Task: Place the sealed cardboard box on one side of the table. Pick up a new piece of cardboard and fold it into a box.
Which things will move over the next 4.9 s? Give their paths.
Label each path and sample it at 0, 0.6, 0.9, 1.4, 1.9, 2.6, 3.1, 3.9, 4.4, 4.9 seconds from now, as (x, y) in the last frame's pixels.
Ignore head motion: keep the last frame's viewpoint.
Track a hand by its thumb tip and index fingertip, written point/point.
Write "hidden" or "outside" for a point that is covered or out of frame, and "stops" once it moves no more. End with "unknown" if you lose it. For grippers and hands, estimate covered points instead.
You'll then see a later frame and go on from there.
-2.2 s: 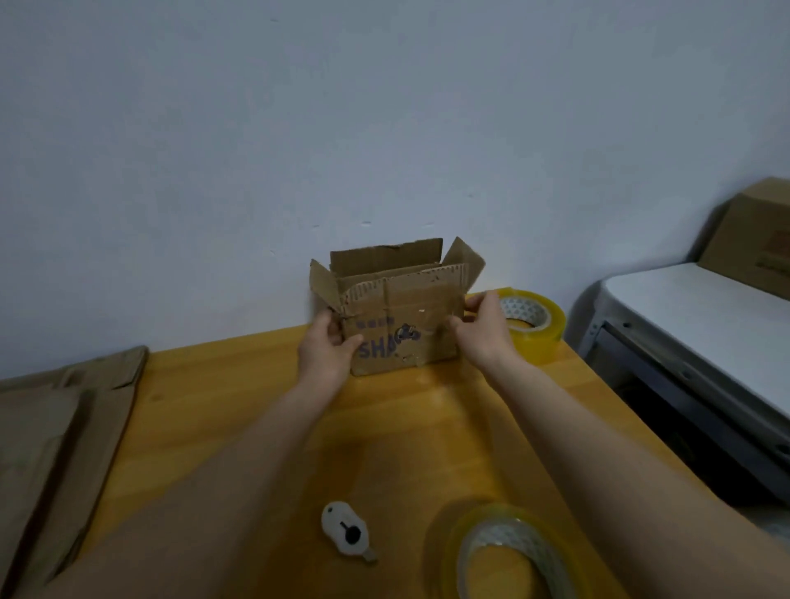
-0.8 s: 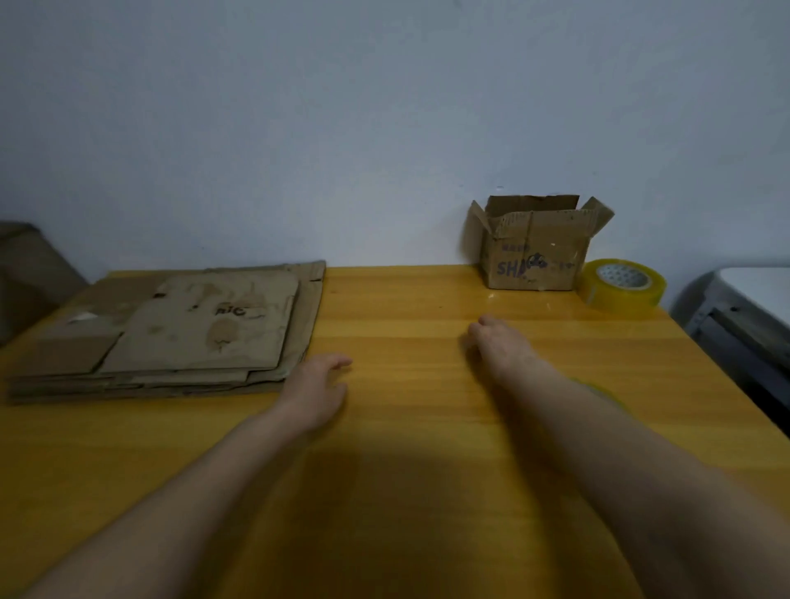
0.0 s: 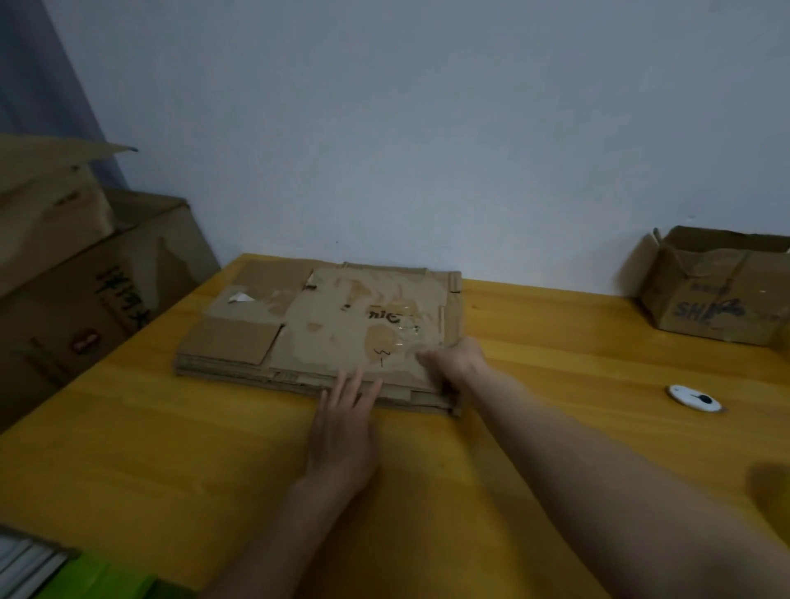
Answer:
foldable cardboard box marked 4: (327, 321) (413, 338) (494, 368) (615, 447) (583, 445) (622, 372) (612, 438) (632, 447) (624, 453) (619, 460)
left hand: (367, 411)/(375, 362) (402, 350)/(400, 330) (485, 386)/(468, 347) (522, 390)/(567, 383) (530, 440)/(544, 422) (473, 320)/(494, 330) (472, 387)/(489, 375) (524, 430)/(546, 424) (504, 454)/(491, 443) (506, 481)/(455, 403)
right hand: (417, 355)/(435, 357) (537, 396)/(528, 396) (610, 427)/(652, 386) (641, 536)/(596, 402) (635, 496)/(606, 431) outside outside/(789, 397) (762, 430)/(737, 418) (744, 437)/(718, 411) (772, 444)/(758, 427)

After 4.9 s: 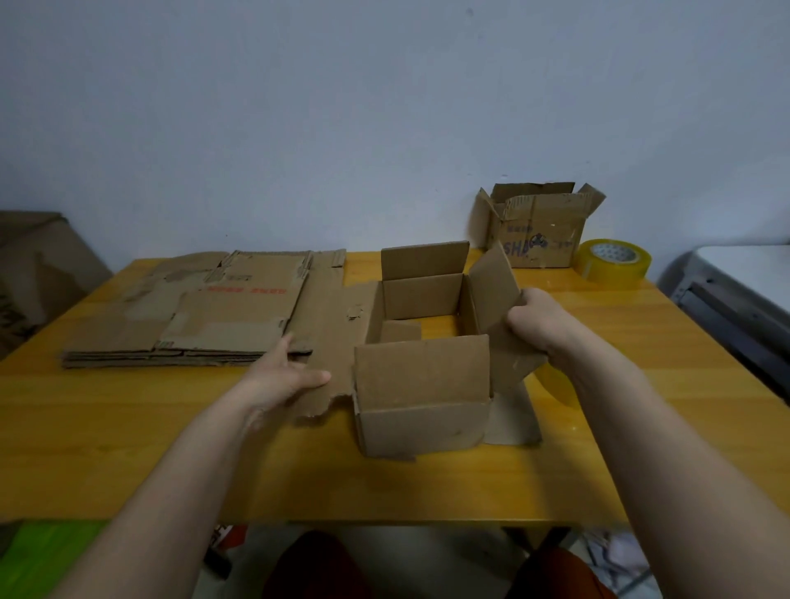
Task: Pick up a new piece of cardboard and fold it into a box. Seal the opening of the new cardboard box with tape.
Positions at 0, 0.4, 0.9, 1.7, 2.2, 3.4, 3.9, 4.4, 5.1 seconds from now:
foldable cardboard box marked 4: (423, 352) (436, 356) (427, 366) (428, 369) (440, 367) (434, 392) (446, 375) (460, 368) (458, 367)
yellow tape roll: (555, 382) (555, 382) (555, 382) (555, 382) (555, 382) (555, 382) (555, 382) (602, 357) (492, 321)
left hand: (332, 377)/(304, 336) (390, 334)/(370, 296) (412, 388)/(383, 311) (421, 392)/(373, 308) (428, 349)/(417, 322) (455, 471)/(447, 354) (534, 425)/(484, 331) (511, 373)/(487, 329) (438, 334)/(450, 306)
right hand: (502, 315)/(501, 308) (511, 327)/(525, 292) (456, 397)/(462, 333) (433, 383)/(420, 302) (444, 373)/(431, 296) (476, 341)/(465, 326) (545, 325)/(535, 306) (594, 378)/(600, 355) (504, 356)/(500, 328)

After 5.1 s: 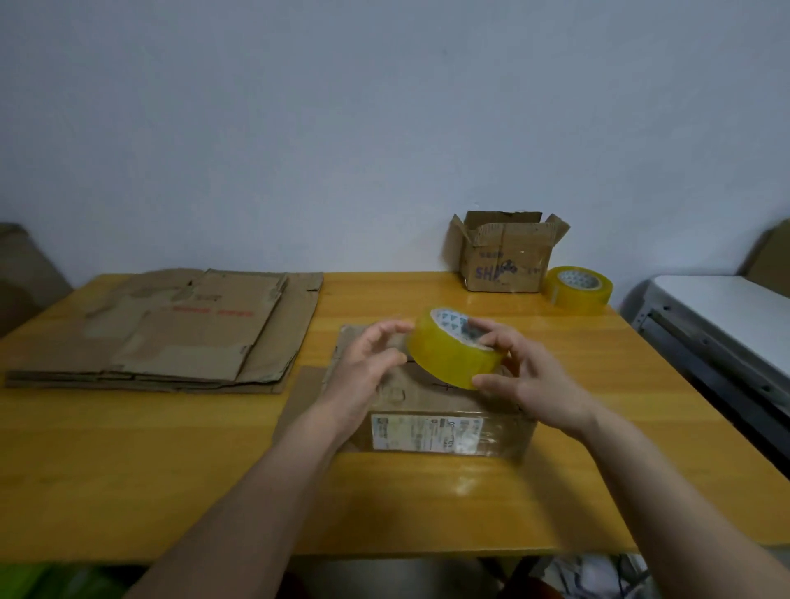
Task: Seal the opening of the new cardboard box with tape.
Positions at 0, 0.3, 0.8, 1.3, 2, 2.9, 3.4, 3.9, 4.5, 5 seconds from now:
foldable cardboard box marked 4: (426, 395) (426, 395) (426, 395) (426, 395) (424, 386) (435, 383) stops
yellow tape roll: (456, 347) (447, 350) (444, 326) (427, 320) (409, 326) (390, 326) (388, 324) (425, 323) (434, 323) (490, 323)
left hand: (405, 359)/(418, 331) (409, 350)/(405, 347) (385, 334)/(383, 337) (372, 333)/(385, 337) (322, 341)/(327, 354) (322, 357)/(312, 333) (362, 372)/(342, 327) (360, 374)/(348, 332) (427, 394)/(376, 334) (432, 413)/(376, 335)
right hand: (470, 381)/(466, 353) (463, 382)/(458, 353) (464, 343)/(484, 286) (445, 329)/(475, 302) (426, 327)/(430, 323) (409, 325)/(420, 312) (405, 332)/(415, 321) (446, 320)/(454, 305) (446, 330)/(464, 323) (504, 331)/(513, 332)

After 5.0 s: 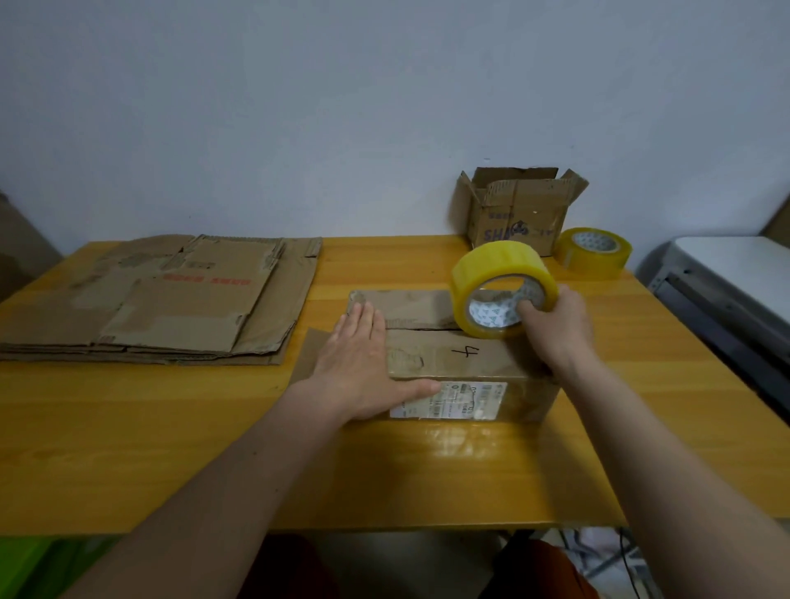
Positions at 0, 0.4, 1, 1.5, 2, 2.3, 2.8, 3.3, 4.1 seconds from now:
foldable cardboard box marked 4: (442, 353) (441, 354) (445, 354) (446, 353) (448, 338) (445, 332) (431, 309) (428, 300) (404, 292)
yellow tape roll: (502, 289) (488, 290) (521, 288) (543, 290) (586, 293) (576, 294) (501, 316) (489, 370) (459, 411)
left hand: (440, 386)/(379, 303) (473, 388)/(421, 304) (491, 386)/(433, 304) (512, 378)/(462, 308) (504, 361)/(501, 309) (559, 382)/(495, 302) (464, 353)/(453, 294) (441, 340)/(452, 293) (394, 323)/(411, 286)
right hand: (517, 298)/(527, 299) (501, 299)/(512, 323) (540, 295)/(553, 293) (571, 293)/(571, 293) (612, 301)/(625, 281) (593, 312)/(607, 279) (520, 316)/(500, 316) (503, 384)/(492, 374) (456, 392)/(445, 401)

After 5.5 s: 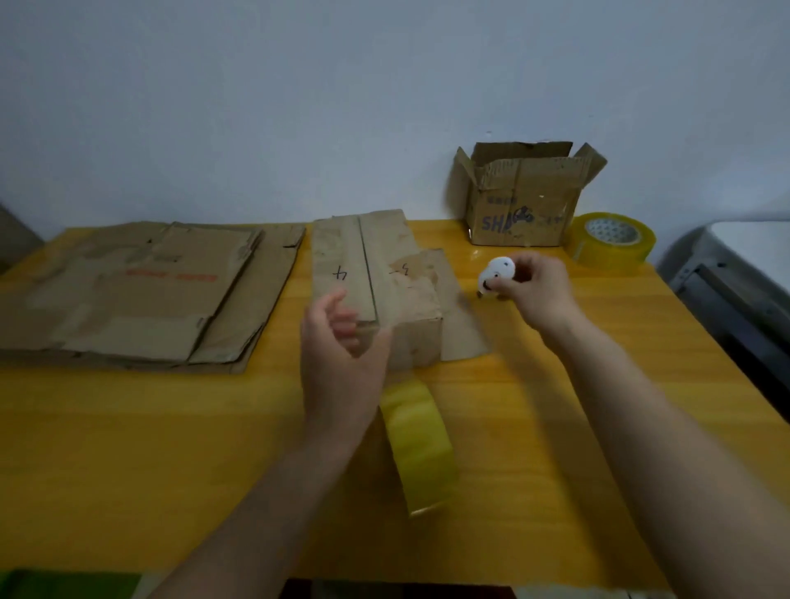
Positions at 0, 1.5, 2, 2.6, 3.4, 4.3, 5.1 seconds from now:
foldable cardboard box marked 4: (380, 287) (380, 287) (380, 287) (380, 287) (380, 287) (378, 291) (357, 323)
yellow tape roll: (417, 445) (414, 447) (413, 459) (404, 472) (398, 477) (605, 413) (589, 412)
small white box cutter: (496, 275) (480, 419) stops
left hand: (389, 322)/(346, 283) (396, 381)/(384, 365) (394, 388)/(392, 376) (378, 367)/(381, 368) (395, 370)/(392, 367) (361, 333)/(376, 292) (320, 391)/(345, 350)
right hand: (485, 281)/(490, 271) (466, 373)/(479, 353) (389, 332)/(388, 284) (393, 360)/(407, 377) (425, 343)/(434, 302) (541, 423)/(563, 359) (336, 375)/(370, 317)

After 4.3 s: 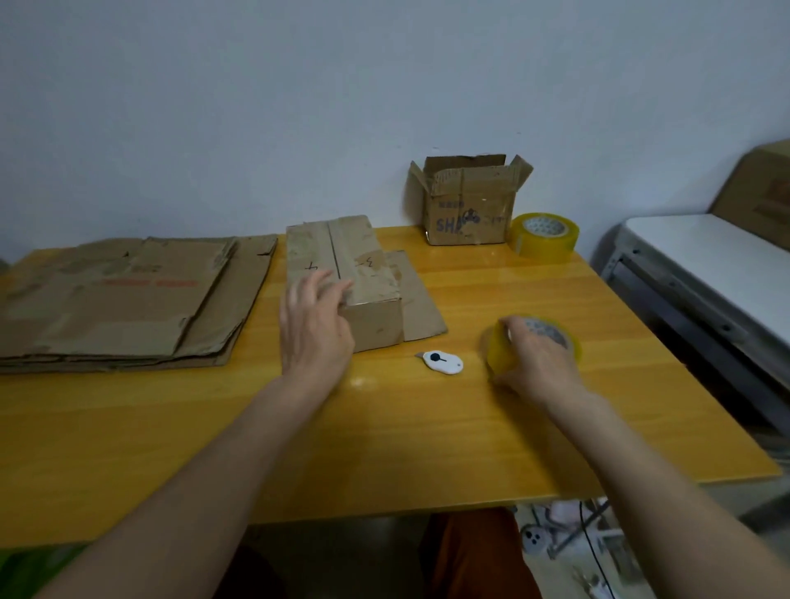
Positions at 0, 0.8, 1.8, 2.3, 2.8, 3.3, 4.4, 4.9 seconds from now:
foldable cardboard box marked 4: (348, 279) (323, 306) (322, 306) (328, 302) stops
yellow tape roll: (532, 351) (519, 351) (519, 351) hidden hidden hidden (507, 337) (444, 339)
left hand: (334, 311)/(346, 276) (301, 363)/(322, 327) (340, 346)/(317, 296) (329, 345)/(338, 325) (329, 347)/(337, 328) (331, 350)/(338, 326) (438, 314)/(425, 277) (399, 315)/(397, 314)
right hand: (492, 378)/(505, 325) (315, 345)/(341, 299) (333, 304)/(327, 290) (320, 268)/(316, 256) (314, 232)/(324, 245) (327, 258)/(328, 245) (501, 372)/(501, 317) (456, 389)/(464, 349)

